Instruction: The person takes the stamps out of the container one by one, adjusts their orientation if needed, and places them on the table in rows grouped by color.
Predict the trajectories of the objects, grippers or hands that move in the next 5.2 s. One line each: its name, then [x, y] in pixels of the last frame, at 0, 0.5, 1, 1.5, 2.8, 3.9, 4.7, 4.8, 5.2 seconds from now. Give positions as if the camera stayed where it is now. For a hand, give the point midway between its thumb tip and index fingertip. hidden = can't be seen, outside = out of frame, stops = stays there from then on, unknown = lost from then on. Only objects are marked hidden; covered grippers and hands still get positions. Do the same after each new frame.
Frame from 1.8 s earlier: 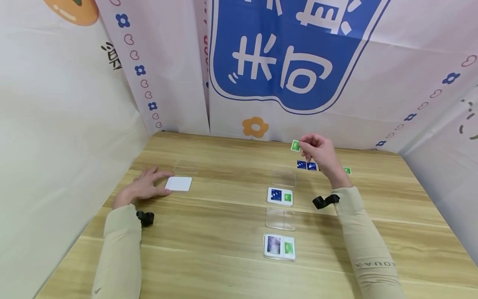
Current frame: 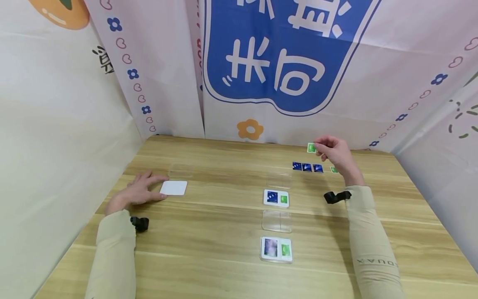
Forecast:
small green stamp: [311, 148] [319, 149] [328, 149] [332, 152] [348, 163] [352, 171] stops
right hand: [307, 144] [314, 145] [323, 145] [327, 148] [342, 158] [345, 166] stops

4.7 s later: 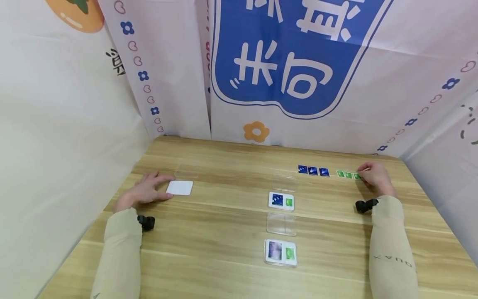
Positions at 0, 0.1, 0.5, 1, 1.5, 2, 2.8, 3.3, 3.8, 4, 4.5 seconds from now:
right hand: [351, 171] [351, 172] [351, 172] [352, 172] [351, 168] [348, 166] [341, 161] [334, 160] [331, 159] [327, 160] [312, 168]

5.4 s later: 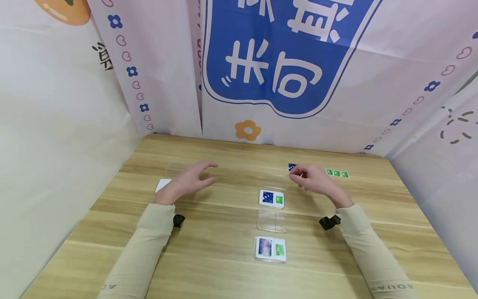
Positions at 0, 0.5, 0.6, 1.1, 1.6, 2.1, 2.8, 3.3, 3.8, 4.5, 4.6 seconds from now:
left hand: [211, 172] [221, 176] [223, 177] [238, 181] [250, 190] [254, 193] stops
right hand: [283, 177] [275, 184] [273, 185] [268, 189] [266, 194] [264, 195] [264, 196] [264, 194] [263, 192] stops

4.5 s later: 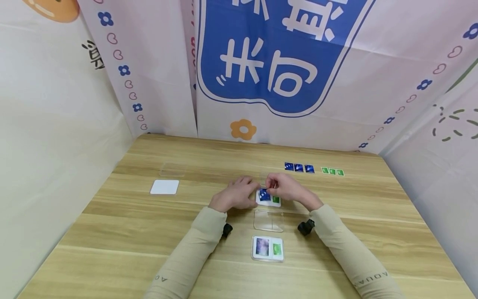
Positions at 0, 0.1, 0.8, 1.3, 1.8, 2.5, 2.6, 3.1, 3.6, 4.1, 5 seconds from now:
dark blue stamp: [264, 195] [265, 194] [266, 189] [268, 185] [270, 179] [273, 172] [273, 171] [274, 167] [275, 165] stops
right hand: [261, 191] [261, 190] [262, 186] [265, 181] [266, 175] [269, 168] [269, 167] [270, 163] [271, 162] stops

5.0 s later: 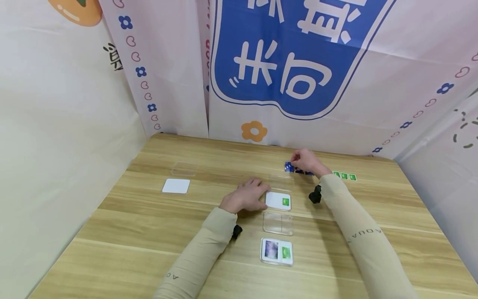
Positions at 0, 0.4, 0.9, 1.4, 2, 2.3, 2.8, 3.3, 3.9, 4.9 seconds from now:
right hand: [285, 163] [285, 163] [286, 164] [285, 164] [288, 163] [286, 164] [284, 169] [282, 173] [280, 179] [278, 188]

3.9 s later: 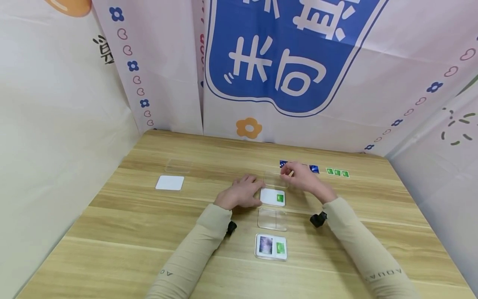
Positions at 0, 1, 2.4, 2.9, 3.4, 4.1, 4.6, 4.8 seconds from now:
right hand: [274, 176] [273, 185] [273, 197] stops

